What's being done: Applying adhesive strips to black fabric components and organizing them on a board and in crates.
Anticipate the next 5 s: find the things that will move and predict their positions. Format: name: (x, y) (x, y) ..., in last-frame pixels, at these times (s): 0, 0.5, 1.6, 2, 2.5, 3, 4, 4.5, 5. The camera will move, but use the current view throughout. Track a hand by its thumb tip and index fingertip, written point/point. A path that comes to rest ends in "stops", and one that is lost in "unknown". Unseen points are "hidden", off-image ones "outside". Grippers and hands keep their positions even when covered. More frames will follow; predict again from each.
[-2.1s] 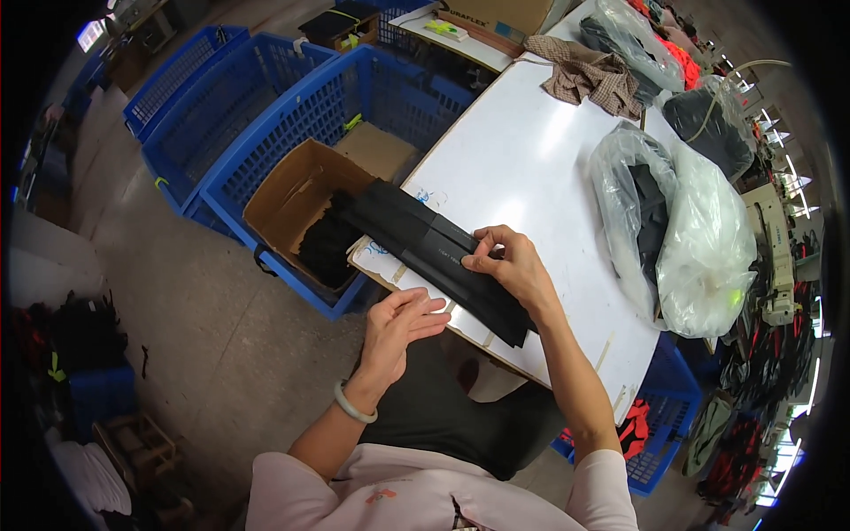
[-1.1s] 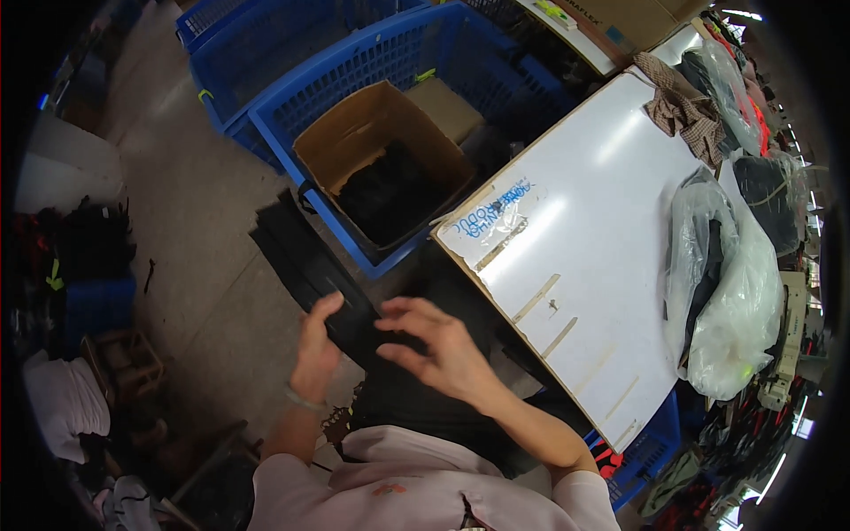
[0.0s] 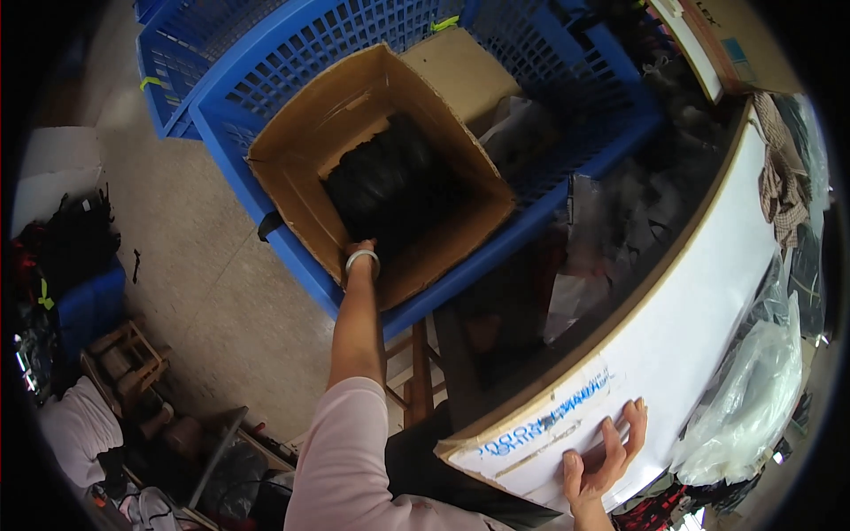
white plastic bag with neon yellow spot: (746, 405) (746, 405) (746, 405) (746, 405) (747, 396) (783, 395) (769, 368) stops
open clear plastic bag of black fabric pieces: (750, 332) (750, 332) (750, 332) (750, 332) (750, 332) (750, 332) (725, 365) (694, 384) (704, 390)
left hand: (373, 238)/(360, 247) (362, 238)/(357, 239) (375, 235)/(373, 225) (398, 110)/(402, 97) (650, 418)/(689, 397) (633, 422)/(663, 397) (663, 408)/(672, 405) (596, 432)/(600, 430) (608, 425)/(624, 410)
right hand: (574, 453)/(610, 423) (576, 459)/(610, 430) (539, 447)/(579, 414) (558, 416)/(597, 392) (732, 453)/(735, 464) unknown

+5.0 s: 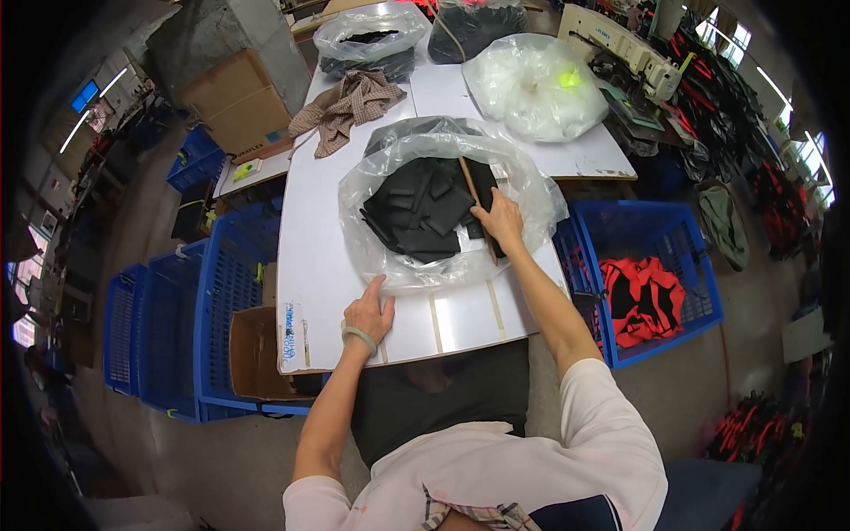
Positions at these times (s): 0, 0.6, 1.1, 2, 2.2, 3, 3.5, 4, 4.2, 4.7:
open clear plastic bag of black fabric pieces: (436, 206) (433, 211) (435, 209) (427, 226) (433, 232) (418, 202) (438, 229) (426, 202) stops
tied black bundle with wooden stick: (483, 206) (503, 217) (511, 226) hidden hidden hidden hidden (504, 232) stops
left hand: (391, 303)/(382, 289) (386, 311)/(379, 303) (407, 235)/(397, 213) (363, 136)/(362, 151) (366, 141)/(363, 148) (356, 93)/(361, 97) (368, 148)/(360, 153) (332, 150)/(328, 146) (339, 217)/(336, 211) (336, 241)/(339, 236)
right hand: (477, 209)/(494, 191) (484, 220)/(499, 206) (499, 234)/(512, 204) (392, 165)/(408, 147) (393, 177)/(400, 162) (395, 155)/(403, 130) (383, 186)/(382, 161) (395, 255)/(384, 221) (418, 281)/(397, 250) (376, 231)/(394, 231)

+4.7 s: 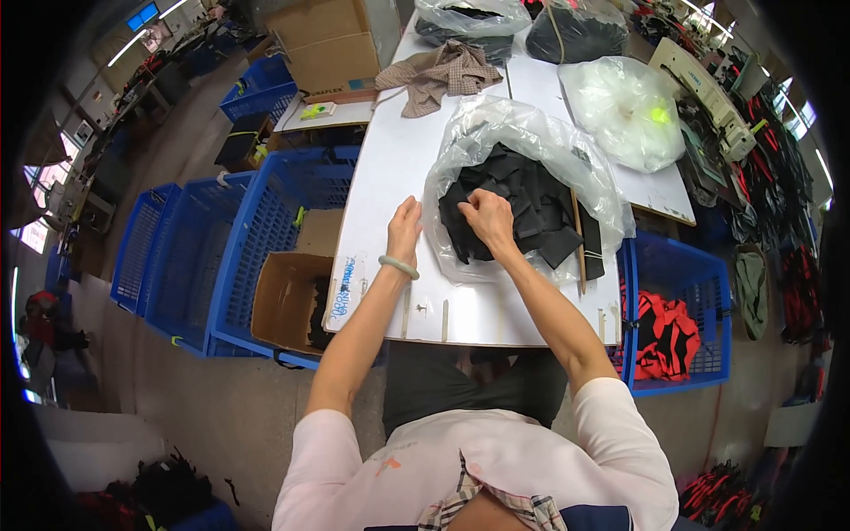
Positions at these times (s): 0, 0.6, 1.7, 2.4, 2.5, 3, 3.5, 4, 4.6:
small black fabric sleeve: (465, 223) (468, 272) (483, 271) (482, 274) (484, 269) (497, 259) (490, 249) (483, 265) (485, 257)
left hand: (411, 207)/(411, 202) (464, 274)/(477, 274) (482, 280)/(478, 269) (474, 270)/(474, 266) (480, 265)/(481, 264) (489, 255)/(491, 253) (482, 250)/(479, 256) (468, 251)/(468, 267) (472, 245)/(468, 258)
right hand: (455, 207)/(471, 211) (504, 297)/(498, 286) (494, 276)/(488, 267) (483, 265)/(494, 269) (485, 257)/(494, 267) (504, 252)/(514, 244) (491, 251)/(490, 227) (502, 276)/(487, 246) (509, 276)/(489, 239)

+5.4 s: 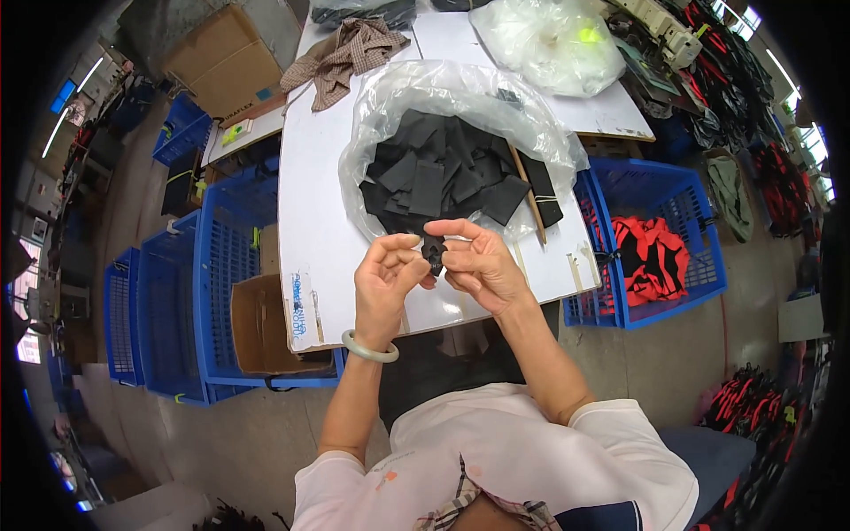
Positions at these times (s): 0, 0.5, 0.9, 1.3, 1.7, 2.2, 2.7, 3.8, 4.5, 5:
small black fabric sleeve: (432, 251) (436, 260) (435, 257) (410, 243) (421, 256) (415, 254) (404, 277) (402, 273) (400, 264) (354, 253)
left hand: (420, 258)/(420, 243) (422, 273)/(429, 264) (419, 273)/(415, 270) (391, 270)/(400, 249) (409, 274)/(413, 250) (385, 259)/(398, 242) (369, 246)/(384, 231) (374, 234)/(398, 261) (359, 231)/(385, 262) (374, 238)/(389, 259)
right hand: (448, 258)/(431, 229) (440, 273)/(440, 238) (444, 270)/(457, 248) (458, 248)/(464, 226) (443, 252)/(451, 241) (449, 257)/(448, 267) (417, 296)/(411, 308) (409, 280)/(408, 288) (409, 268)/(417, 263) (392, 284)/(376, 267)

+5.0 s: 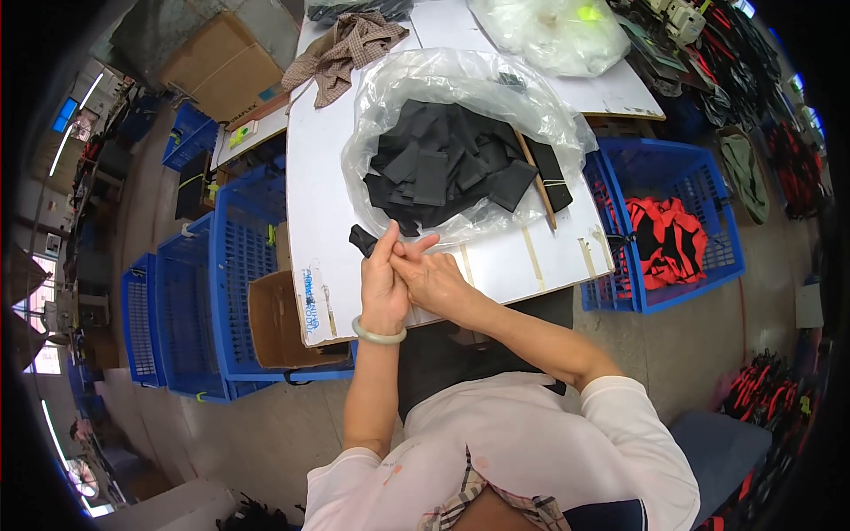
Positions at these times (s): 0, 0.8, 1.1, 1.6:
small black fabric sleeve: (365, 242) (388, 265) (356, 252) (370, 256)
left hand: (384, 226)/(399, 247) (377, 233)/(384, 236) (364, 224)/(373, 226) (356, 223)/(362, 215)
right hand: (404, 272)/(388, 255) (434, 302)/(402, 279) (389, 287)/(373, 266) (418, 288)/(390, 262)

